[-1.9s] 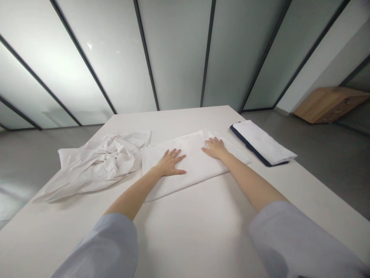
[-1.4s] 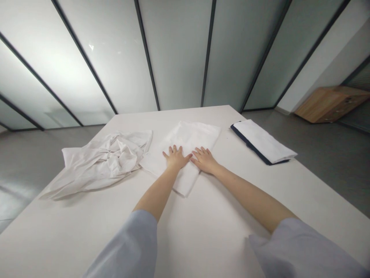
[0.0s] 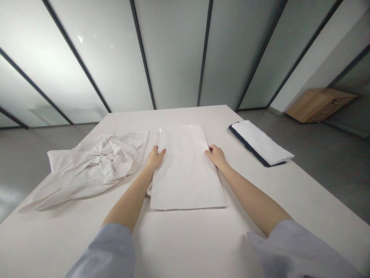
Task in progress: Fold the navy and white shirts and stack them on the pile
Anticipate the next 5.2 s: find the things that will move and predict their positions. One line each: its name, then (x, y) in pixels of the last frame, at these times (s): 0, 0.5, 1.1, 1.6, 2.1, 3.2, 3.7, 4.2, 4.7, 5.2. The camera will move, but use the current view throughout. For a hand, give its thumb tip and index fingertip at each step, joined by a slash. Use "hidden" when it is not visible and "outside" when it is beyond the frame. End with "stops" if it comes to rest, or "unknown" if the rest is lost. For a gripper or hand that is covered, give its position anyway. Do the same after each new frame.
folded white shirt: (185, 164) (185, 166) (184, 166) (184, 166) (185, 161) (185, 147) stops
left hand: (164, 150)/(160, 149) (163, 154)/(162, 145) (165, 158)/(163, 147) (163, 159)/(163, 151) (160, 155)/(161, 152) (160, 163)/(163, 158) (159, 162)/(157, 156) (157, 157)/(156, 160) (156, 154)/(155, 153) (159, 165)/(160, 149)
right hand: (206, 151)/(206, 150) (207, 151)/(205, 143) (207, 156)/(200, 146) (206, 157)/(200, 150) (209, 150)/(204, 148) (212, 161)/(206, 156) (211, 160)/(203, 155) (211, 161)/(203, 155) (212, 159)/(204, 155) (211, 156)/(207, 154)

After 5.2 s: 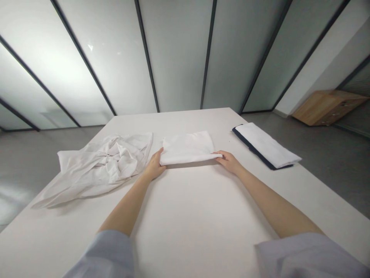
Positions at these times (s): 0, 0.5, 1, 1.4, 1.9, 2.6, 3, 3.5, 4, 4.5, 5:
folded white shirt: (188, 149) (188, 151) (188, 152) (189, 154) (190, 154) (188, 156) (188, 156) (189, 158) stops
left hand: (163, 167)/(164, 150) (164, 163)/(168, 157) (166, 166)/(167, 155) (163, 167)/(169, 160) (168, 165)/(170, 159) (162, 156)/(161, 153) (161, 157)/(162, 151) (176, 171)/(173, 154) (176, 169)/(172, 154) (175, 167)/(170, 153) (160, 157)/(160, 149)
right hand: (215, 158)/(211, 156) (215, 167)/(209, 154) (211, 163)/(208, 158) (214, 167)/(209, 157) (213, 165)/(210, 158) (213, 154)/(213, 147) (214, 154)/(215, 144) (206, 162)/(204, 153) (206, 161)/(205, 155) (206, 162)/(205, 156) (212, 161)/(207, 155)

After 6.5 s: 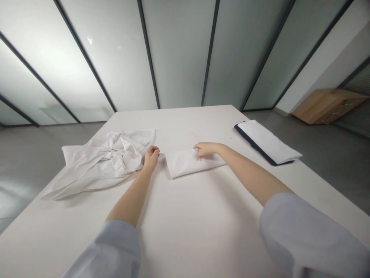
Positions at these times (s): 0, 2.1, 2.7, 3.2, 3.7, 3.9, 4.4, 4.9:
folded white shirt: (194, 161) (267, 136) (273, 136) stops
left hand: (158, 150)/(158, 150) (159, 152)/(158, 151) (163, 153)/(163, 152) (167, 157)/(168, 156) (166, 156)/(168, 156) (166, 156)/(168, 156) (166, 156)/(167, 156) (141, 150)/(125, 139)
right hand: (199, 157)/(193, 151) (265, 132)/(271, 133) (215, 146)/(214, 142) (206, 154)/(204, 149) stops

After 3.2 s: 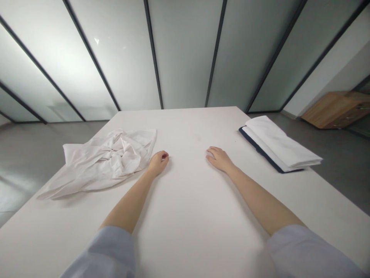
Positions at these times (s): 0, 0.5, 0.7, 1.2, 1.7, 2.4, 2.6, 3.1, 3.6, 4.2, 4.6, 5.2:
crumpled white shirt: (112, 157) (112, 157) (112, 157) (112, 157) (114, 155) (125, 122) (174, 127) (186, 143) (186, 145) (193, 149) (193, 141) (190, 141)
left hand: (168, 159)/(169, 158) (167, 158)/(168, 158) (167, 158)/(168, 158) (166, 158)/(168, 157) (141, 151)/(125, 139) (123, 99)/(122, 98) (175, 123)/(177, 114) (181, 155)/(179, 146) (185, 156)/(178, 154) (196, 173)/(192, 157) (171, 150)/(170, 147) (186, 161)/(187, 160)
right hand: (208, 157)/(206, 152) (208, 157)/(206, 152) (208, 157)/(206, 152) (208, 157)/(206, 152) (207, 156)/(205, 152) (206, 156)/(204, 152) (220, 146)/(220, 139) (205, 154)/(208, 151) (197, 159)/(197, 163) (216, 150)/(213, 147) (229, 143)/(230, 145) (209, 153)/(209, 154)

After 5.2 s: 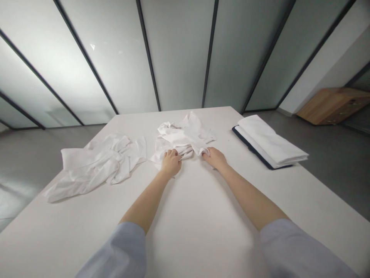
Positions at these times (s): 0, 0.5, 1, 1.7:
right hand: (203, 153)/(203, 154) (195, 154)/(189, 159) (191, 164)/(187, 160) (199, 158)/(197, 162)

